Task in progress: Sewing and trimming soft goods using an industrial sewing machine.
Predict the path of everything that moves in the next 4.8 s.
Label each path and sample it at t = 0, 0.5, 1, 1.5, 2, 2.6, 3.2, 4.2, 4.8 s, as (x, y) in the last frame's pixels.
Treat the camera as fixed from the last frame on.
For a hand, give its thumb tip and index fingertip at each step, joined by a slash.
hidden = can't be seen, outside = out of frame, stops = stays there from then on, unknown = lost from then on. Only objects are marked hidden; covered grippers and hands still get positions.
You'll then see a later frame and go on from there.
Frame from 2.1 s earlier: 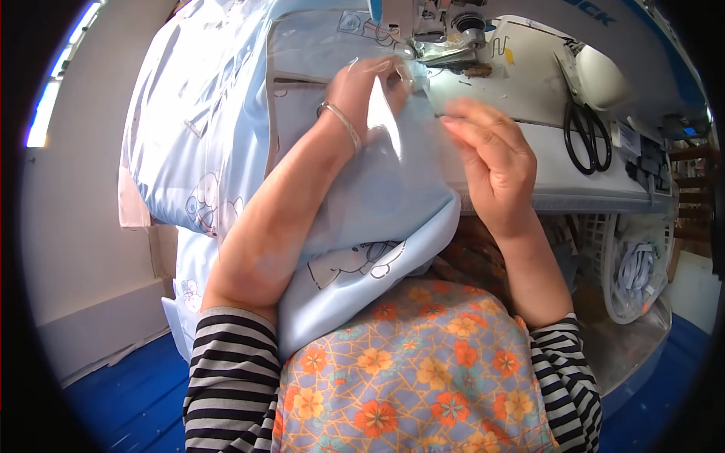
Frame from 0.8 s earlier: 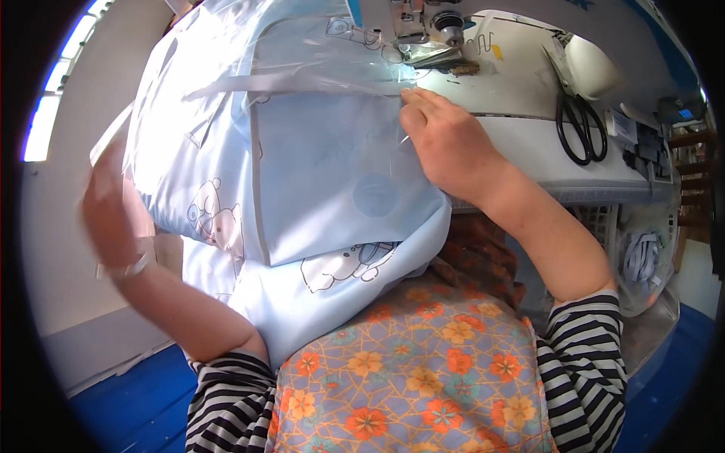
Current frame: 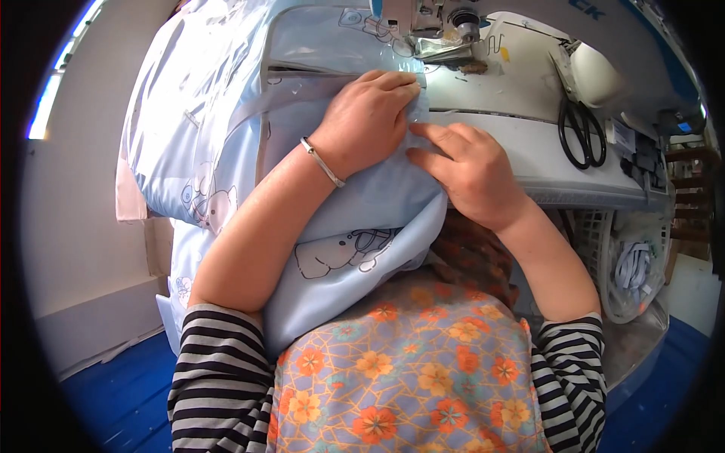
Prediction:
light blue printed fabric cover with clear plastic panel: (289, 142) (286, 133) (285, 133) (284, 130) (283, 132) (290, 126) (289, 127) (287, 117) (265, 209)
left hand: (399, 108)/(412, 87) (396, 105)/(414, 80) (396, 90)/(411, 70) (394, 92)/(412, 70) (400, 96)/(416, 77) (400, 87)/(414, 68) (401, 93)/(415, 67) (396, 77)/(404, 65) (331, 396)/(348, 363)
right hand: (440, 167)/(420, 151) (438, 137)/(428, 127) (444, 77)/(427, 64) (448, 73)/(436, 61) (439, 77)/(428, 61) (483, 38)/(486, 37) (446, 150)/(429, 139) (538, 136)/(542, 114) (397, 245)/(388, 226)

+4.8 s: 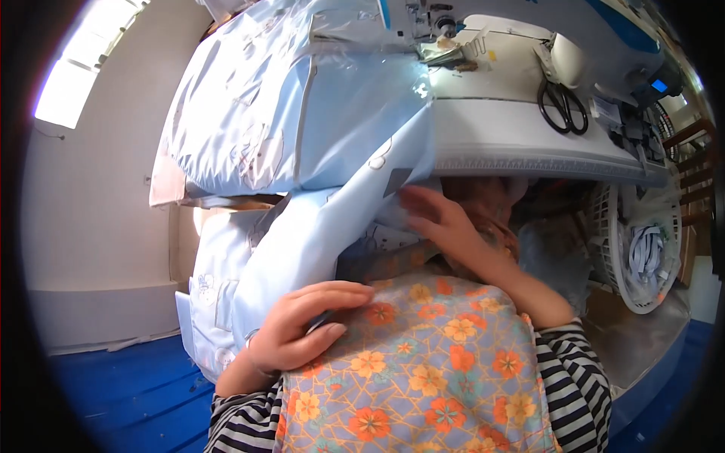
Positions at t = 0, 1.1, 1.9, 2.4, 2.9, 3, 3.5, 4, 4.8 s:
light blue printed fabric cover with clear plastic panel: (306, 147) (321, 167) (323, 145) (323, 162) (322, 126) (325, 125) (327, 110) (350, 121) (346, 118)
left hand: (339, 332)/(360, 301) (460, 73)/(463, 61) (460, 215)/(459, 214) (472, 216)/(459, 204) (413, 103)/(425, 91) (418, 104)/(423, 99) (412, 90)/(421, 80) (410, 79)/(422, 74) (389, 65)/(403, 56)
right hand: (412, 215)/(404, 200) (367, 160)/(368, 135) (344, 211)/(336, 213) (445, 114)/(436, 99) (459, 122)/(439, 115) (465, 122)/(442, 115) (460, 107)/(442, 102) (435, 102)/(422, 90) (434, 100)/(424, 83)

